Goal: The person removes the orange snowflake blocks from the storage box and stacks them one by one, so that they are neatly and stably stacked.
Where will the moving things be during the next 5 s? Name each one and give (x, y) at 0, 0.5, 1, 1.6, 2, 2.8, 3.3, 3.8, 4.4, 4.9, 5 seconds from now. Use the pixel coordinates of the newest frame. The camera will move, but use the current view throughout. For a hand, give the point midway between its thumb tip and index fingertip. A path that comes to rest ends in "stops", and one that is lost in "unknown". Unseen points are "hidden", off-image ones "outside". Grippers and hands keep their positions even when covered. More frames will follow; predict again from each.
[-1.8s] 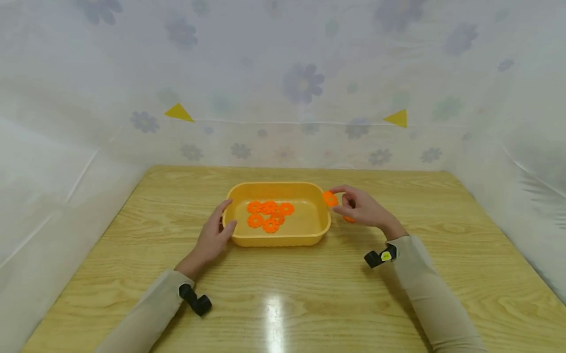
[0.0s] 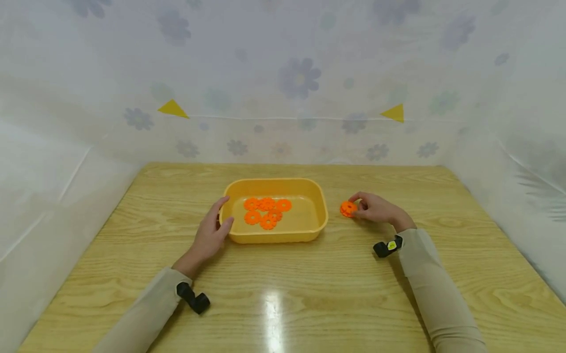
right hand: (353, 209) (352, 211) (351, 211) (352, 209) (351, 205) (339, 202) (335, 198) (331, 195) (322, 192) (309, 195) (305, 194)

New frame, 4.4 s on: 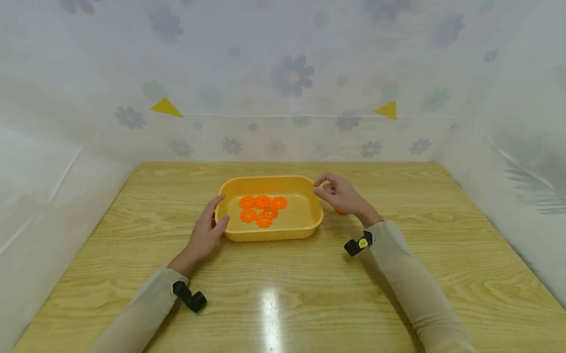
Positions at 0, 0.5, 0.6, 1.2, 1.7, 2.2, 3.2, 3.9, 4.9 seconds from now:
right hand: (317, 190) (304, 192) (301, 192) (285, 196) (280, 197) (281, 202) (283, 206) (284, 210) (280, 192)

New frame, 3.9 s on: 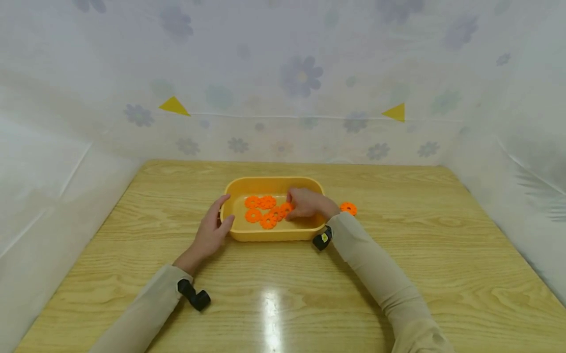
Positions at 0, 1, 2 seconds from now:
orange snowflake block: (287, 209) (284, 194) (299, 192)
right hand: (290, 211) (286, 192) (303, 189)

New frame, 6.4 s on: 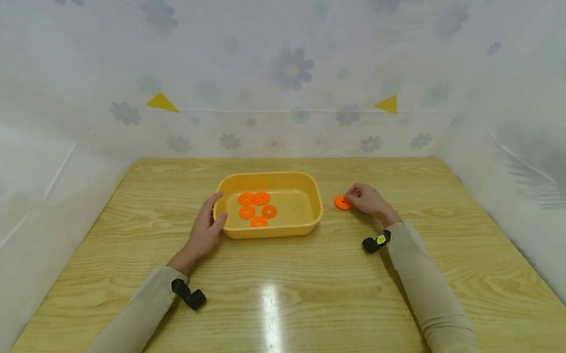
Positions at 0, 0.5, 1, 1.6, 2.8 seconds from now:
right hand: (349, 197) (349, 187) (337, 183) (324, 179) (280, 206)

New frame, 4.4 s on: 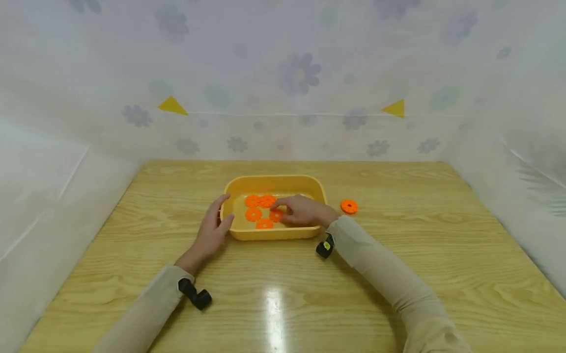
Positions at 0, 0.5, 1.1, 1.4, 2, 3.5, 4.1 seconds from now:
orange snowflake block: (276, 215) (282, 217) (279, 214) (278, 212) (276, 207) (311, 190) (323, 187)
right hand: (277, 215) (282, 217) (281, 213) (281, 208) (281, 206) (318, 190) (331, 188)

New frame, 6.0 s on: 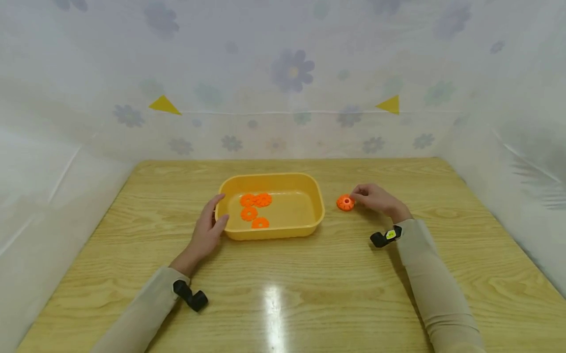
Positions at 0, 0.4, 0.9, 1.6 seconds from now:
right hand: (354, 198) (353, 198) (354, 194) (335, 186)

